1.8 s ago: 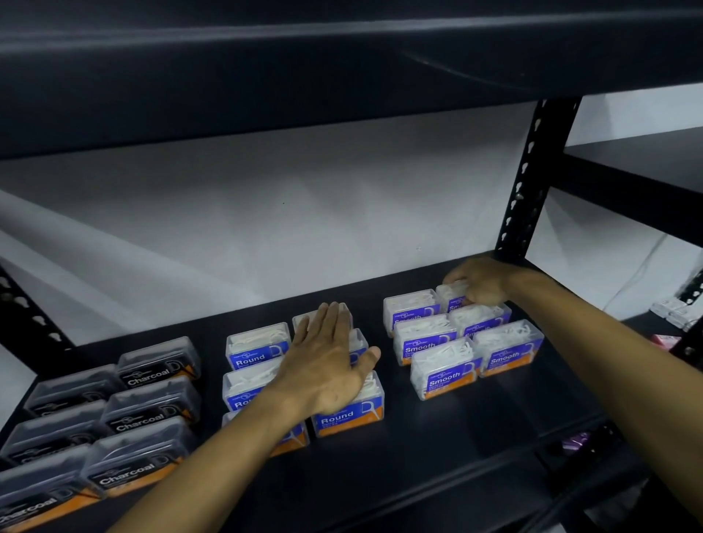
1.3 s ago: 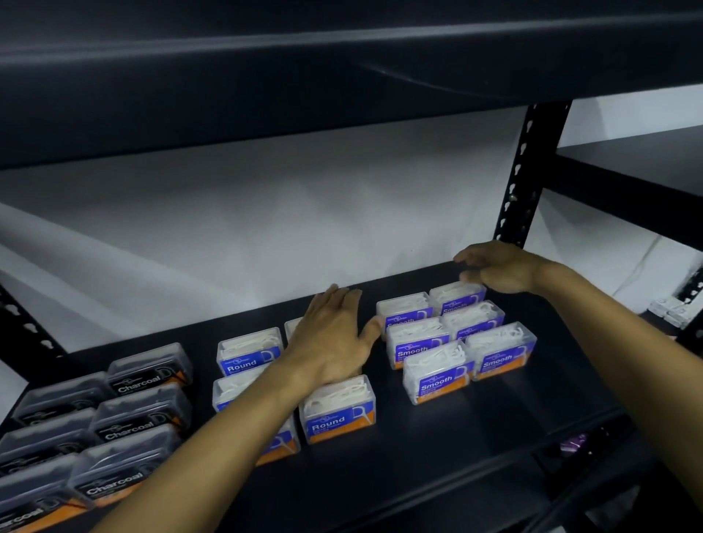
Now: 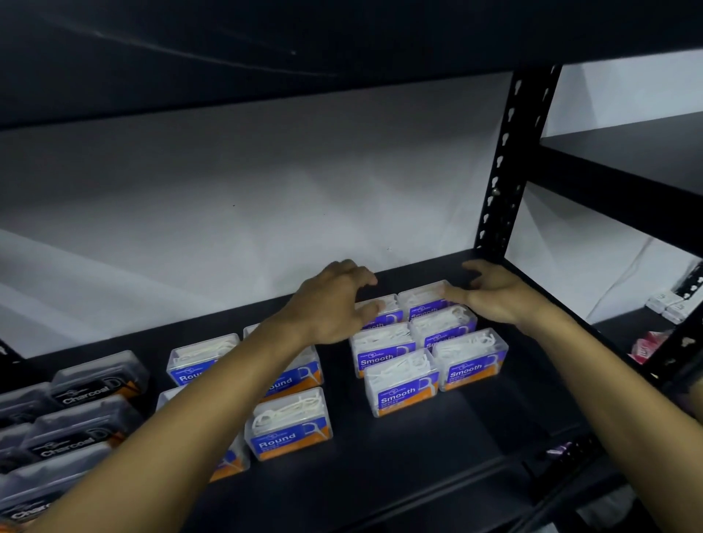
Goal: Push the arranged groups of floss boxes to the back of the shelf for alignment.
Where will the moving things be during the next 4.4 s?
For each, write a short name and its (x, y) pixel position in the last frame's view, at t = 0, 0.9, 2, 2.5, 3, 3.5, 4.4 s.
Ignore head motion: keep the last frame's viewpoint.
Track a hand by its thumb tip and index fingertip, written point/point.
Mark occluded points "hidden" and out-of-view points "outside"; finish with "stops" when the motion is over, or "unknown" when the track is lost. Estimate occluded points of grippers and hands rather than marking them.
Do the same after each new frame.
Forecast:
purple Smooth floss box: (382, 346) (388, 338) (387, 338) (385, 328) stops
purple Smooth floss box: (402, 384) (402, 384) (402, 384) (415, 376) (408, 356) (406, 352) (402, 351)
purple Smooth floss box: (470, 358) (470, 358) (470, 358) (469, 358) (457, 345) (455, 340) (455, 339)
left hand: (384, 306)/(377, 279) (382, 345)/(372, 317) (385, 334)/(368, 305) (386, 433)/(385, 380) (375, 432)/(381, 375) (379, 427)/(381, 370) (412, 373)/(359, 297)
right hand: (433, 289)/(459, 265) (437, 315)/(458, 329) (446, 304)/(462, 323) (451, 379)/(499, 326) (442, 367)/(487, 314) (441, 360)/(483, 309) (439, 364)/(490, 305)

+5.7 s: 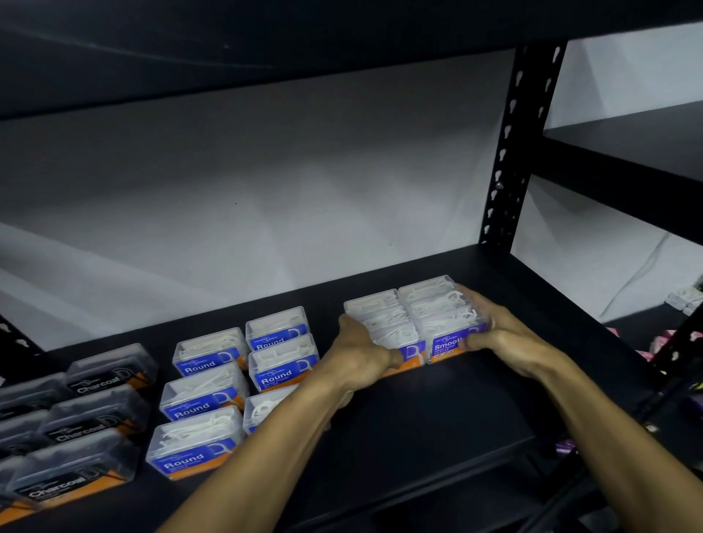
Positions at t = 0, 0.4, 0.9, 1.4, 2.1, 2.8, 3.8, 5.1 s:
purple Smooth floss box: (371, 304) (374, 308) (380, 314) (380, 313) (380, 313) (392, 311) stops
purple Smooth floss box: (426, 290) (429, 292) (436, 299) stops
purple Smooth floss box: (383, 321) (386, 324) (392, 330) (393, 330) (392, 330) (408, 326) stops
purple Smooth floss box: (439, 307) (442, 310) (450, 317) stops
purple Smooth floss box: (400, 345) (402, 349) (411, 358) (410, 358) (408, 360) (366, 376) stops
purple Smooth floss box: (455, 333) (458, 338) (467, 347) stops
blue Round floss box: (209, 353) (209, 353) (209, 353) (209, 353) (209, 353) (209, 353) (202, 352) (164, 355)
blue Round floss box: (203, 393) (203, 393) (203, 393) (203, 393) (203, 393) (203, 393) (203, 393) (209, 375)
blue Round floss box: (283, 364) (283, 364) (283, 364) (283, 364) (283, 364) (283, 364) (283, 364) (269, 360)
left hand: (402, 356)/(357, 318) (406, 361)/(360, 322) (413, 371)/(371, 333) (414, 371)/(370, 329) (418, 376)/(352, 313) (219, 328)/(210, 301) (207, 344)/(215, 315) (199, 377)/(200, 346)
right hand: (462, 350)/(446, 288) (465, 354)/(449, 291) (476, 362)/(458, 298) (476, 366)/(459, 298) (477, 365)/(470, 288) (289, 314)/(285, 291) (264, 315)/(290, 289) (267, 359)/(269, 326)

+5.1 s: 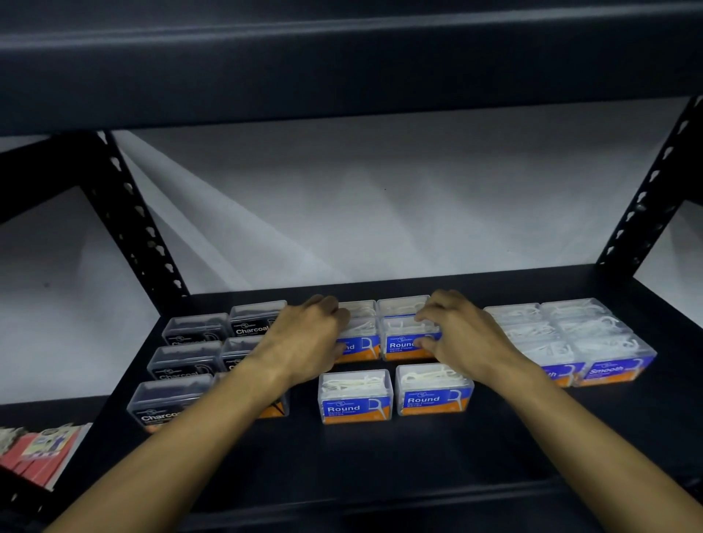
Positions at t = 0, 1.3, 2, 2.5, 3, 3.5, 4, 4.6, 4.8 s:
blue Round floss box: (357, 311) (357, 311) (357, 311) (357, 311) (352, 310) (353, 317) (356, 322) stops
blue Round floss box: (402, 307) (402, 307) (402, 307) (402, 307) (405, 306) (409, 311) (414, 315) stops
blue Round floss box: (357, 340) (351, 327) (351, 327) (351, 327) (352, 326) (353, 333) (356, 336) stops
blue Round floss box: (409, 337) (410, 324) (410, 324) (410, 324) (410, 323) (414, 328) (417, 333) stops
blue Round floss box: (356, 397) (364, 364) (364, 357) (357, 358) (358, 357) (360, 363) (362, 367) stops
blue Round floss box: (434, 389) (415, 362) (412, 355) (417, 354) (418, 355) (421, 361) (425, 367) (426, 372) (427, 373)
left hand: (351, 340)/(348, 313) (345, 411)/(354, 367) (356, 397)/(351, 335) (352, 373)/(299, 310) (355, 377)/(345, 331) (358, 383)/(349, 335) (364, 387)/(351, 337) (364, 390)/(347, 339) (365, 391)/(347, 341)
right hand: (411, 335)/(410, 306) (415, 390)/(419, 348) (406, 380)/(419, 328) (423, 368)/(446, 300) (426, 370)/(419, 308) (428, 377)/(423, 318) (429, 385)/(427, 320) stops

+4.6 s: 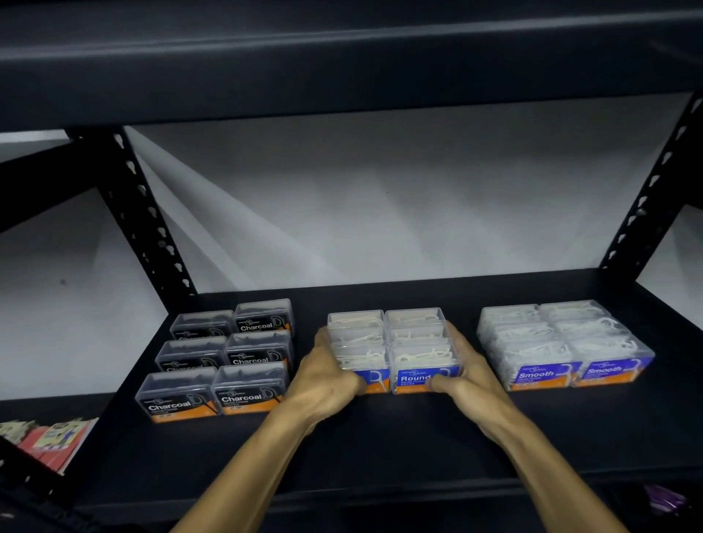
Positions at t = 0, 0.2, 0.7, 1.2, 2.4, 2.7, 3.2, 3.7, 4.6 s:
blue Round floss box: (364, 368) (362, 369) (363, 370) (348, 374) stops
black Charcoal floss box: (202, 325) (202, 325) (202, 325) (202, 325) (215, 322) (214, 322) (214, 321) (213, 321) (180, 316)
black Charcoal floss box: (264, 316) (264, 316) (264, 316) (264, 316) (256, 316) (255, 318) (255, 318) (252, 318) (229, 312)
left hand: (364, 386)/(348, 336) (364, 386)/(348, 338) (364, 387)/(346, 337) (365, 393)/(310, 313) (206, 312)/(216, 297) (200, 314)/(216, 307) (198, 313)/(217, 305) (199, 316)/(211, 293) (183, 344)/(199, 321)
right hand: (430, 385)/(428, 323) (430, 386)/(428, 322) (428, 388)/(427, 323) (426, 387)/(453, 317) (264, 312)/(268, 290) (267, 317)/(266, 298) (268, 317)/(265, 298) (265, 316)/(267, 287) (253, 348)/(245, 322)

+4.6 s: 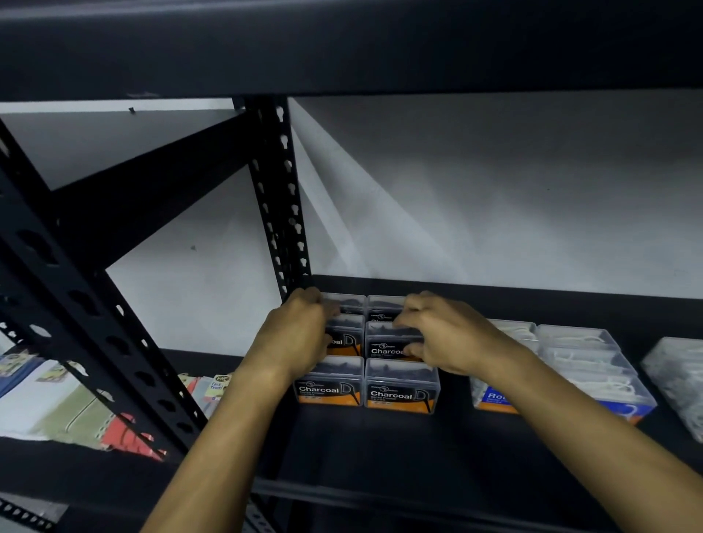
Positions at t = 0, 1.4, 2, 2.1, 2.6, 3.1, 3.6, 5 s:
black Charcoal floss box: (343, 335) (344, 335) (334, 319) stops
black Charcoal floss box: (392, 340) (391, 338) (394, 325) stops
black Charcoal floss box: (330, 382) (330, 382) (340, 366) (341, 360) (340, 353) (340, 352) (339, 353) (331, 348)
black Charcoal floss box: (401, 387) (401, 387) (389, 377) (388, 372) (387, 360) (387, 356) (388, 355) (396, 354)
left hand: (327, 329)/(338, 306) (341, 319)/(339, 302) (321, 394)/(331, 348) (321, 386)/(331, 343) (328, 377)/(329, 336) (330, 376)/(328, 336) (332, 380)/(326, 331) (333, 367)/(316, 307)
right hand: (399, 344)/(386, 315) (398, 328)/(396, 307) (403, 400)/(403, 358) (402, 393)/(402, 354) (405, 382)/(404, 349) (405, 380)/(403, 344) (402, 374)/(406, 340) (395, 370)/(410, 308)

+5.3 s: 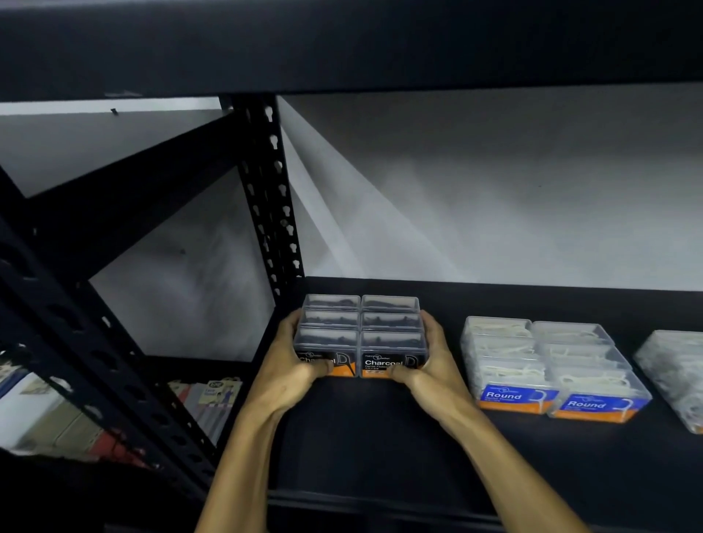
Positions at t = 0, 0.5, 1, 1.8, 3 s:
black Charcoal floss box: (392, 321) (392, 319) (391, 319) (392, 334) (393, 335)
black Charcoal floss box: (393, 354) (392, 352) (392, 352) (392, 369) (393, 370)
left hand: (328, 372)/(309, 311) (328, 370)/(314, 305) (328, 371)/(315, 305) (322, 384)/(307, 317) (318, 381)/(301, 312)
right hand: (389, 372)/(409, 308) (388, 370)/(396, 307) (388, 368)/(395, 307) (390, 382)/(404, 323) (390, 388)/(419, 318)

